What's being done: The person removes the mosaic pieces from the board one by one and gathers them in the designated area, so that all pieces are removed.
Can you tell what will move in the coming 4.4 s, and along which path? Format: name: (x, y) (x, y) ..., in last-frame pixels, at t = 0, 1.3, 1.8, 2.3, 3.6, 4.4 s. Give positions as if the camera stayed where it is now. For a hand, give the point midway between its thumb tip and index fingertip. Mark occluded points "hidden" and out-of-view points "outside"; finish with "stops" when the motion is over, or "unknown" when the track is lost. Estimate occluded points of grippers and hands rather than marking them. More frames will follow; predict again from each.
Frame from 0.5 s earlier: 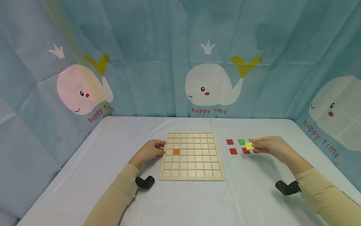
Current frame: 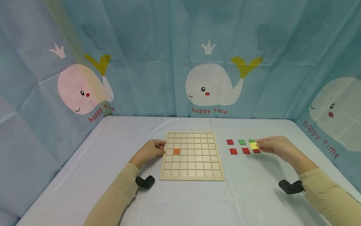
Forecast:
yellow square mosaic tile: (254, 146) (267, 149) stops
right hand: (254, 143) (270, 147) (271, 148) (270, 147) (216, 142) (203, 142)

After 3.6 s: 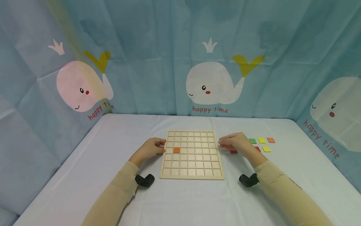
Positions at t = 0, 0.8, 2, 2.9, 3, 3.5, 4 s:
right hand: (217, 141) (203, 141) (184, 146) (176, 148) stops

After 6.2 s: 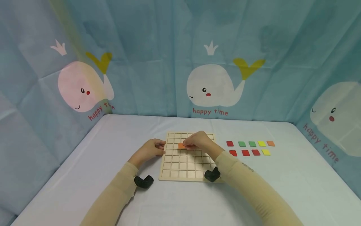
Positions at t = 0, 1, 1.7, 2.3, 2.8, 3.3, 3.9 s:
orange square mosaic tile: (182, 146) (190, 148) (200, 146) (220, 144) (231, 144) (243, 143) (258, 146)
right hand: (179, 144) (188, 146) (198, 143) (218, 141) (229, 140) (242, 140) (257, 143)

